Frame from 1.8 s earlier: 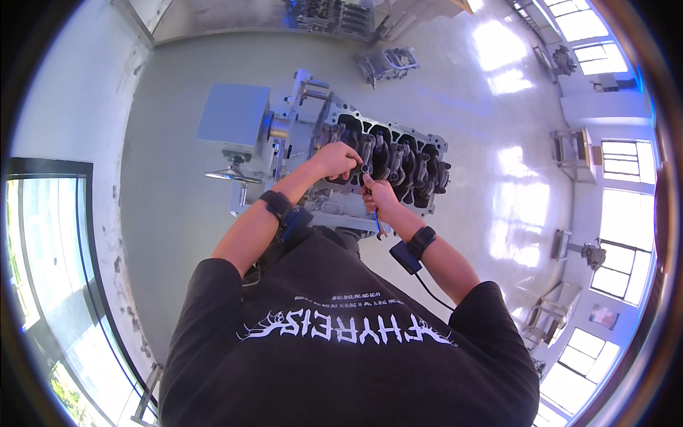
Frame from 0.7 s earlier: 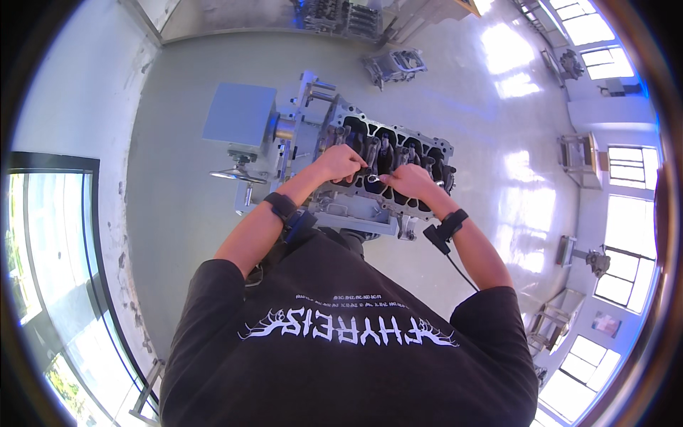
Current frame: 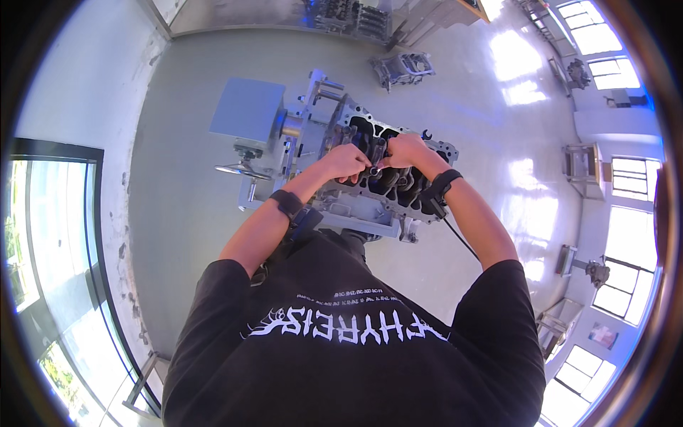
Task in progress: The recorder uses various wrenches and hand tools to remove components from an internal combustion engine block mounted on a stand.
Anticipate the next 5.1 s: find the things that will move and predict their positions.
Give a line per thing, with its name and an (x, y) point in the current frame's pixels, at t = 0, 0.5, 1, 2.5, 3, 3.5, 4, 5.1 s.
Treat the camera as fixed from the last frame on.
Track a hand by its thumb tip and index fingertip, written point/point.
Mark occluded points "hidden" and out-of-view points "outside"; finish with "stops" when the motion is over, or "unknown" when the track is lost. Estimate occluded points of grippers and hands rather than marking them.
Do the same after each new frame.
silver combination wrench: (401, 153) (401, 151) (402, 159) (394, 193) (380, 206) (368, 205) (370, 203) (354, 206)
left hand: (360, 163)/(370, 162) (360, 162)/(368, 162) (359, 162)/(368, 163) (360, 162)/(370, 162) (359, 162)/(370, 162) (359, 162)/(370, 162) (360, 160)/(368, 163) (370, 162)/(356, 164)
right hand: (381, 167)/(398, 154) (379, 172)/(391, 160) (380, 168)/(392, 162) (380, 174)/(384, 187) (379, 179)/(373, 190) (371, 177)/(365, 187) (371, 175)/(364, 186) (365, 179)/(355, 185)

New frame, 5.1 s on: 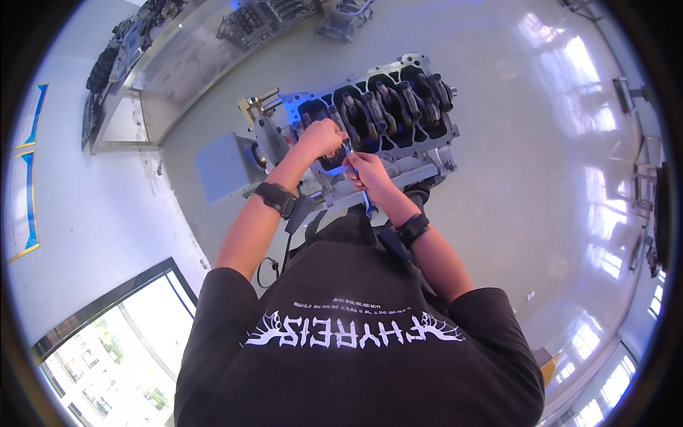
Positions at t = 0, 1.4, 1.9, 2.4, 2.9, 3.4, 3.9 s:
silver combination wrench: (360, 179) (364, 178) (364, 179) (365, 178) (367, 178) (369, 176) (373, 172)
right hand: (351, 149)/(347, 161) (362, 166)/(362, 186) (361, 168)/(363, 188) (363, 166)/(368, 186) (362, 166)/(368, 187) (365, 166)/(372, 185) (369, 162)/(378, 181)

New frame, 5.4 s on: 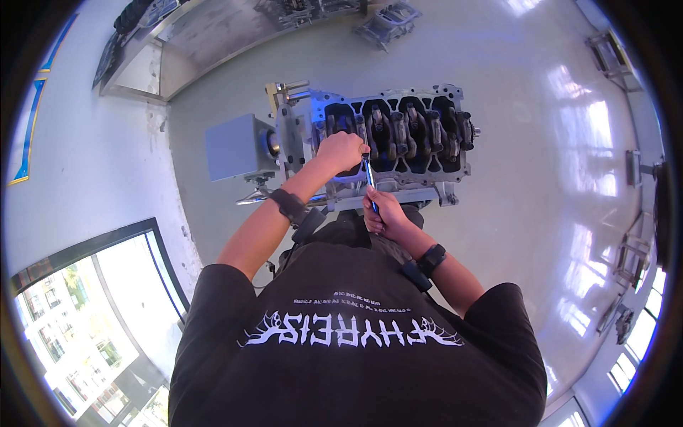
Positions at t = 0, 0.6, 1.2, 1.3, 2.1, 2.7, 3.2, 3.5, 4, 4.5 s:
left hand: (365, 143)/(357, 150) (366, 143)/(355, 152) (365, 145)/(351, 153) (365, 146)/(352, 154) (363, 144)/(351, 152) (345, 136)/(337, 148) (349, 148)/(347, 156) (362, 156)/(367, 157) (366, 160)/(371, 159) (367, 161)/(372, 160)

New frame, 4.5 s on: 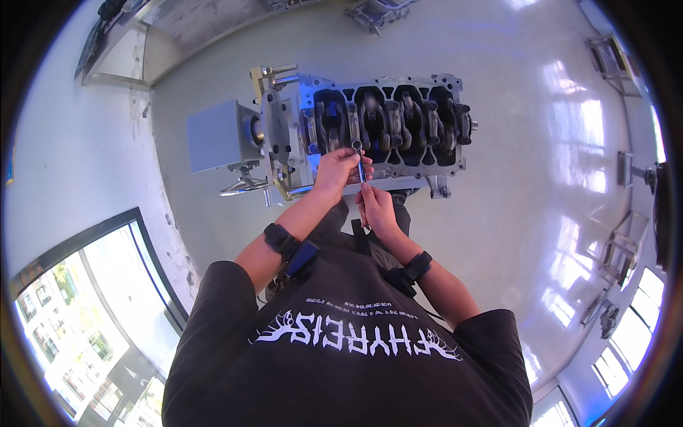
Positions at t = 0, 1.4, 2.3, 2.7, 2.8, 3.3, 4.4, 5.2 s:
silver combination wrench: (362, 185) (373, 183) (382, 179) (379, 179) (379, 179) (379, 177) (375, 184) (367, 183)
right hand: (366, 180)/(359, 198) (375, 180)/(372, 200) (382, 174)/(386, 194) (381, 172)/(383, 194) (381, 172)/(383, 193) (382, 171)/(384, 191) (376, 176)/(379, 196) (370, 177)/(369, 198)

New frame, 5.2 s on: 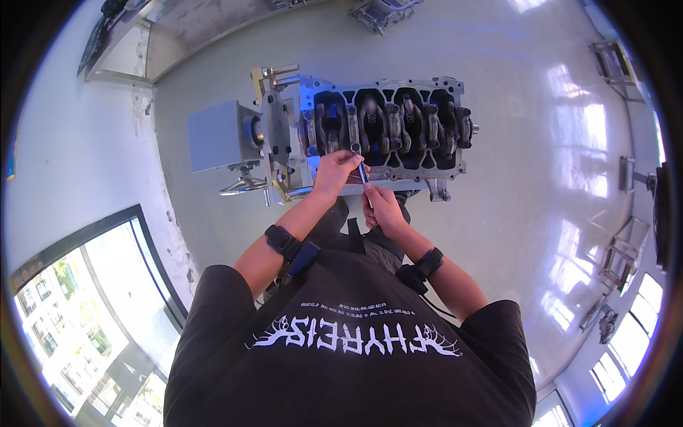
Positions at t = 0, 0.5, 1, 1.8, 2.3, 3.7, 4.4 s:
silver combination wrench: (366, 186) (361, 186) (362, 186) (361, 186) (358, 187) (356, 188) (344, 188)
right hand: (368, 180)/(367, 200) (363, 181)/(359, 200) (365, 179)/(361, 200) (371, 176)/(358, 197) (365, 177)/(358, 201) (363, 178)/(356, 203) (352, 177)/(336, 197)

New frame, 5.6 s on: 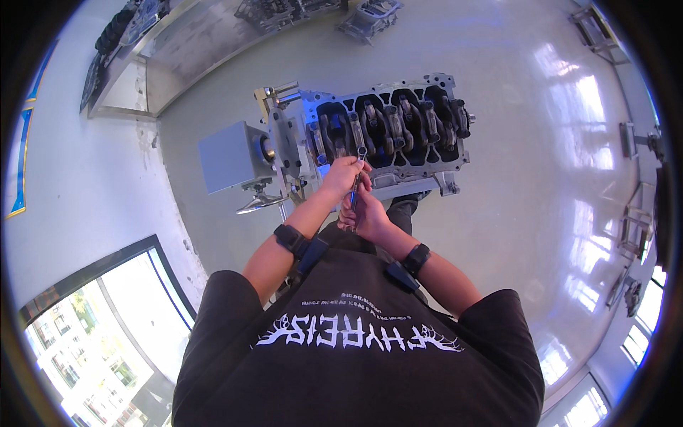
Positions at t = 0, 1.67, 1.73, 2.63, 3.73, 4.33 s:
silver combination wrench: (354, 192) (366, 188) (364, 190) (400, 162) (396, 170) (392, 175)
left hand: (363, 157)/(369, 167) (369, 154)/(373, 165) (366, 155)/(370, 166) (352, 151)/(359, 151) (358, 144)/(358, 143) (359, 140)/(358, 140)
right hand: (361, 180)/(351, 202) (368, 179)/(369, 203) (367, 179)/(368, 202) (400, 156)/(424, 172) (396, 164)/(411, 183) (391, 168)/(403, 190)

